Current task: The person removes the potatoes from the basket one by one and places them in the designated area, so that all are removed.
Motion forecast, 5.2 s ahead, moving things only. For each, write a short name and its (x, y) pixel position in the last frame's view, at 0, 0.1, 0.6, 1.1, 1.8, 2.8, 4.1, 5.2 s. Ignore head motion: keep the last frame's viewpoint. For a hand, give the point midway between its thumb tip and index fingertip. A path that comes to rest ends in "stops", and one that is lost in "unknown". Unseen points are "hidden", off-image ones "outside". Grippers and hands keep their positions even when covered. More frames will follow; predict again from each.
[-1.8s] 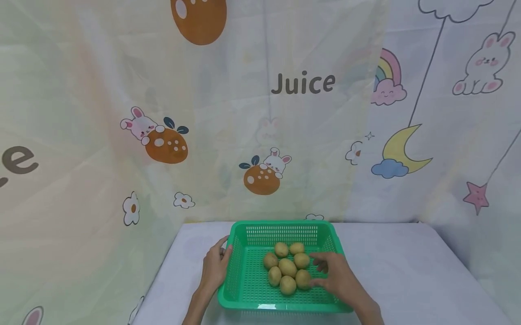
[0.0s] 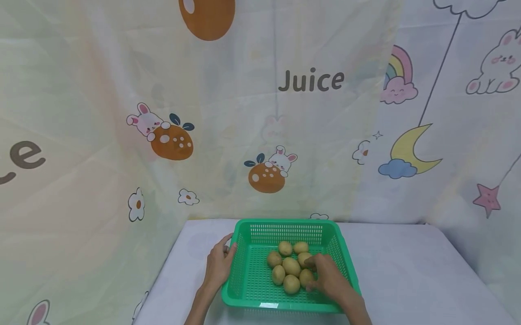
yellow-brown potato: (307, 278) (307, 278) (307, 278) (307, 278) (307, 278) (308, 281) (313, 280) (318, 273)
right hand: (307, 279) (307, 279) (306, 281) (308, 282) (310, 288) (316, 287) (313, 287) (316, 277)

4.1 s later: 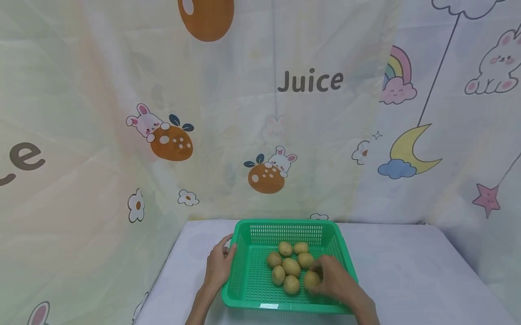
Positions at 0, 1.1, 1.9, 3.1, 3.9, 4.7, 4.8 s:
yellow-brown potato: (313, 281) (318, 273) (331, 263) (355, 251) (356, 243) (354, 247) (354, 247)
right hand: (312, 287) (316, 277) (331, 265) (356, 252) (357, 245) stops

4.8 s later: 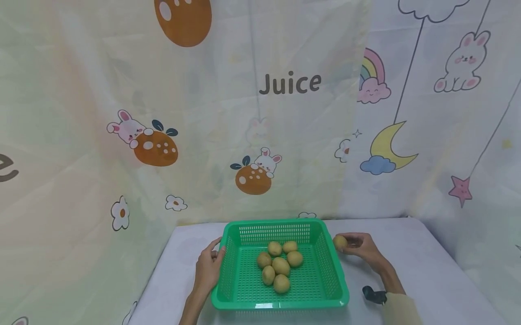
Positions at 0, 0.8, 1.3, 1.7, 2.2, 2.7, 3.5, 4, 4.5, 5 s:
right hand: (342, 243) (342, 247) (342, 248) (342, 249) (341, 249) (341, 247) (349, 233) (340, 234) (329, 240) (319, 247)

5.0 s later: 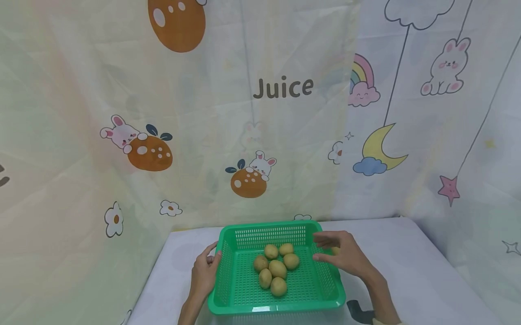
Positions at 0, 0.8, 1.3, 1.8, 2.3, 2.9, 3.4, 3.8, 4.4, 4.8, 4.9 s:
right hand: (315, 248) (303, 260) (292, 270) (284, 279) (279, 288) (279, 292) (273, 282) (272, 279) (273, 279) (278, 286) (277, 288)

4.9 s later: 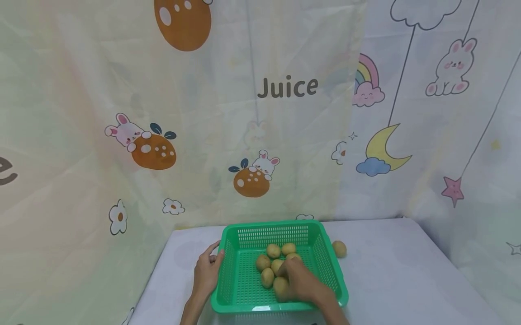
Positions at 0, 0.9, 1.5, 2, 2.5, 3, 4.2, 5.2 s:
yellow-brown potato: (282, 288) (297, 265) (320, 259) (339, 252) (353, 250) (361, 246) stops
right hand: (280, 287) (297, 267) (320, 259) (341, 253) (354, 251) (364, 248) stops

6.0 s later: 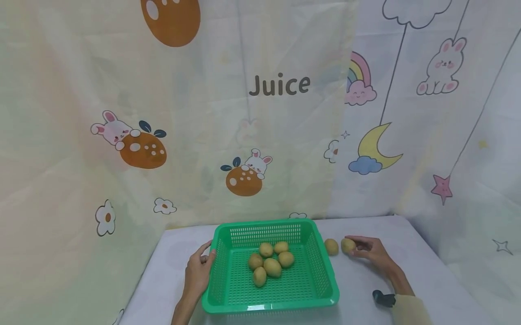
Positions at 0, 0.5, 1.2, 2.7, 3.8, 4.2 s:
right hand: (351, 246) (351, 247) (351, 247) (352, 245) (346, 227) (327, 236)

